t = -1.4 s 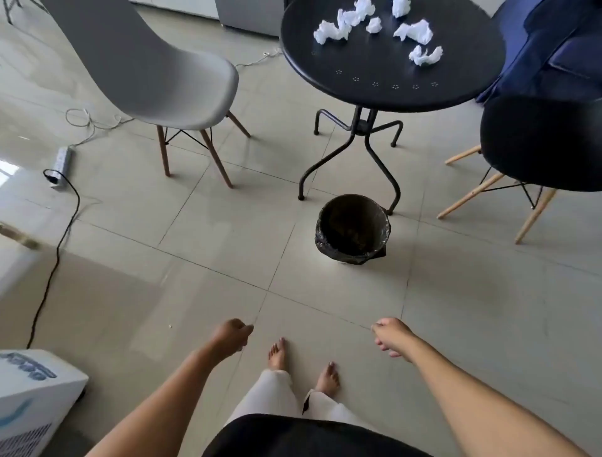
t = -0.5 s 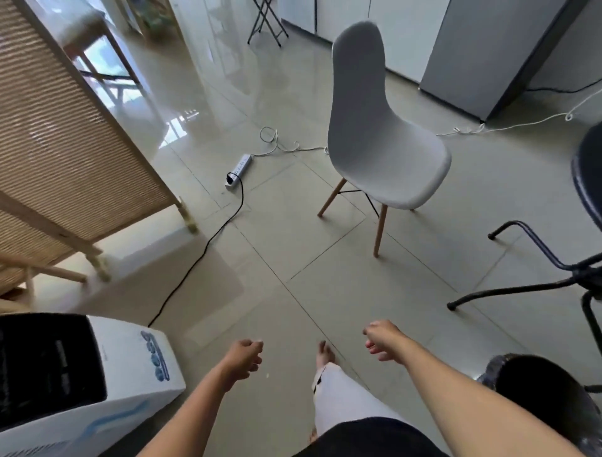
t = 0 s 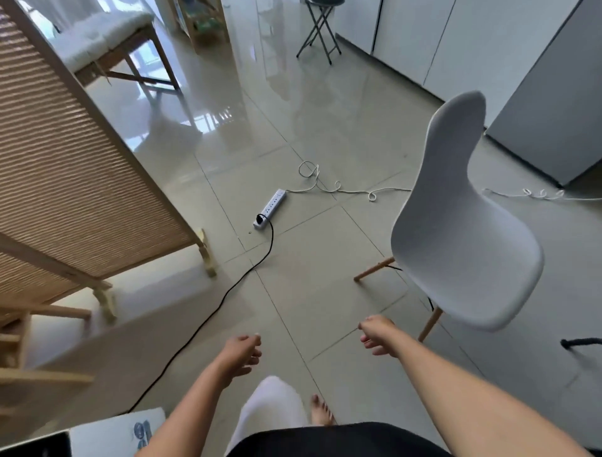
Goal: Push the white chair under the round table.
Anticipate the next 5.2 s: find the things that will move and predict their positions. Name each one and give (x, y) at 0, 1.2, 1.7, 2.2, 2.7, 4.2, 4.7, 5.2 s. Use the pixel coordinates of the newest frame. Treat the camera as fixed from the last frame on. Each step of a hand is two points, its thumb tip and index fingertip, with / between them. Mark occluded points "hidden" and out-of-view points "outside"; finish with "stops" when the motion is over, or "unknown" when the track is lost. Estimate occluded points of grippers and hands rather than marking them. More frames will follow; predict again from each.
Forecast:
white chair with wooden legs: (461, 236) (461, 236) (461, 236) (461, 236) (455, 231) (593, 329) (601, 356) outside
left hand: (259, 337)/(260, 348) (368, 117)/(365, 114) (424, 118)/(417, 117) (503, 134)/(491, 147) (473, 145)/(472, 143) outside outside outside
right hand: (365, 327)/(359, 327) (395, 155)/(393, 150) (394, 172)/(393, 169) (433, 201)/(407, 224) (419, 187)/(422, 198) outside outside outside/(587, 336)

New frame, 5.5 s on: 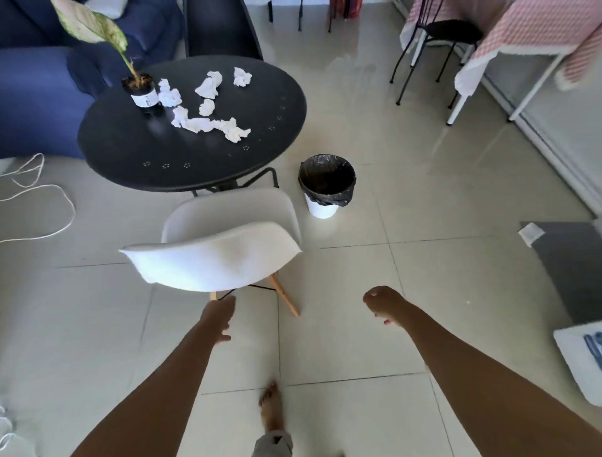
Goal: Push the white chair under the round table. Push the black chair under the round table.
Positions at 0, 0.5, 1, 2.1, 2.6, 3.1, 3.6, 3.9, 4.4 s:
left hand: (241, 303)/(241, 312) (387, 298)/(382, 307) (421, 220)/(421, 223) (390, 77)/(393, 77) (354, 41)/(356, 48) (309, 22)/(312, 29) (273, 8)/(277, 13) (250, 7)/(255, 9) (224, 13)/(228, 12)
right hand: (376, 302)/(372, 305) (526, 351)/(514, 351) (533, 260)/(523, 266) (447, 68)/(448, 67) (394, 29)/(395, 29) (337, 4)/(337, 16) outside/(297, 7) outside outside

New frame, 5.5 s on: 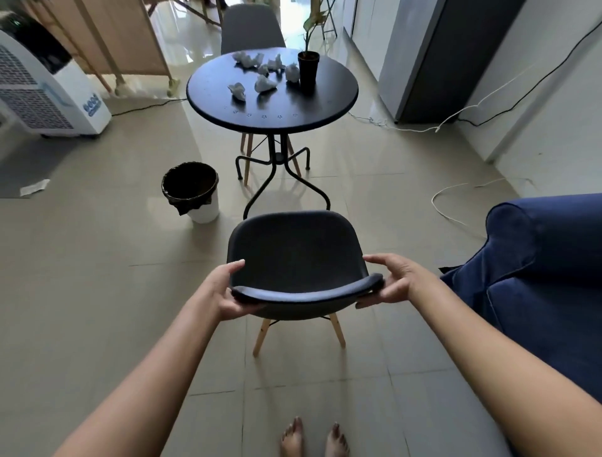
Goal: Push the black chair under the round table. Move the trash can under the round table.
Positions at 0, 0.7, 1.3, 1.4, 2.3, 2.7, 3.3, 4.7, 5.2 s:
black chair with wooden legs: (299, 269) (304, 253) (288, 187) (285, 176) (285, 165) (256, 151) stops
left hand: (250, 264)/(256, 285) (273, 251)/(273, 247) (260, 169)/(260, 165) (258, 162)/(258, 159) (247, 148)/(253, 163) (245, 228)/(239, 245) (167, 355)/(172, 369) (28, 145)/(23, 147) (94, 96)/(89, 99)
right hand: (356, 262)/(361, 283) (361, 239)/(359, 235) (330, 162)/(330, 163) (326, 157)/(326, 158) (337, 152)/(332, 160) (354, 224)/(351, 232) (279, 298)/(276, 304) (101, 130)/(109, 140) (147, 112)/(151, 120)

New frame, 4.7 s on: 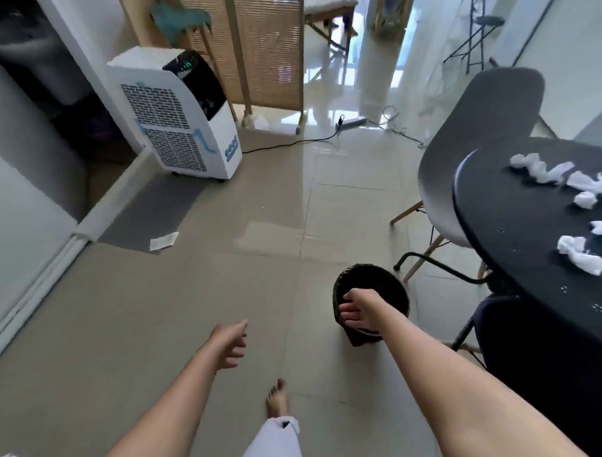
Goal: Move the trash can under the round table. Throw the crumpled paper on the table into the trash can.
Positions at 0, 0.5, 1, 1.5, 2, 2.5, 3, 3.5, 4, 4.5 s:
twisted crumpled white paper: (538, 168) (538, 168) (538, 168) (538, 168) (545, 166) (528, 181) (512, 203) (393, 264) (387, 277) (396, 215)
curled crumpled white paper: (579, 254) (579, 254) (579, 254) (579, 254) (573, 236) (568, 239) (496, 222) (380, 254) (394, 232) (394, 232)
left hand: (247, 316)/(247, 328) (307, 208)/(304, 214) (371, 171)/(364, 177) (451, 154)/(440, 162) (527, 155)/(554, 162) (537, 167)/(540, 180) (520, 203)/(520, 220) (402, 265)/(400, 278) (388, 277)/(397, 292) (429, 239)/(428, 252)
right hand: (349, 297)/(345, 302) (389, 248)/(384, 254) (415, 228)/(410, 234) (475, 220)/(475, 228) (559, 225)/(577, 233) (564, 243)/(575, 250) (497, 254)/(500, 265) (376, 280)/(378, 288) (365, 294)/(368, 303) (414, 274)/(417, 287)

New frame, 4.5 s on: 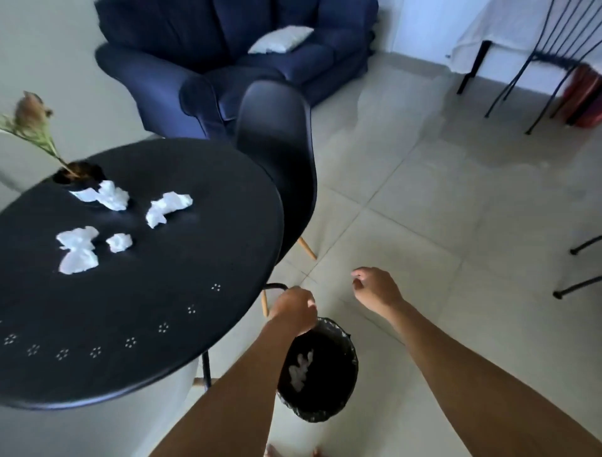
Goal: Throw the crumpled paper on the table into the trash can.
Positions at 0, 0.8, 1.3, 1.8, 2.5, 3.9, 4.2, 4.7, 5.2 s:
flared crumpled white paper: (78, 250) (85, 244) (108, 244) (97, 236) (311, 287) hidden hidden hidden hidden
long crumpled white paper: (167, 207) (167, 208) (169, 219) (189, 211) (356, 290) (318, 368) hidden hidden hidden
small white paper ball: (119, 242) (119, 242) (119, 242) (119, 242) (119, 242) (119, 242) (119, 242) (119, 242) (137, 250)
crumpled white paper wad: (113, 196) (113, 196) (113, 196) (113, 196) (113, 196) (113, 196) (113, 196) (113, 196) (124, 203)
left hand: (310, 303)/(312, 301) (85, 256)/(58, 253) (113, 233)/(105, 239) (83, 246)/(85, 244) (305, 309)/(307, 302) (275, 252)/(269, 248) (174, 241)/(148, 223) (133, 246)/(121, 226) (144, 258)/(138, 256)
right hand: (358, 281)/(353, 278) (180, 199)/(179, 199) (166, 219)/(161, 216) (203, 208)/(196, 206) (366, 296)/(370, 297) (304, 235)/(303, 218) (211, 208)/(214, 188) (132, 207)/(105, 192) (137, 210)/(130, 211)

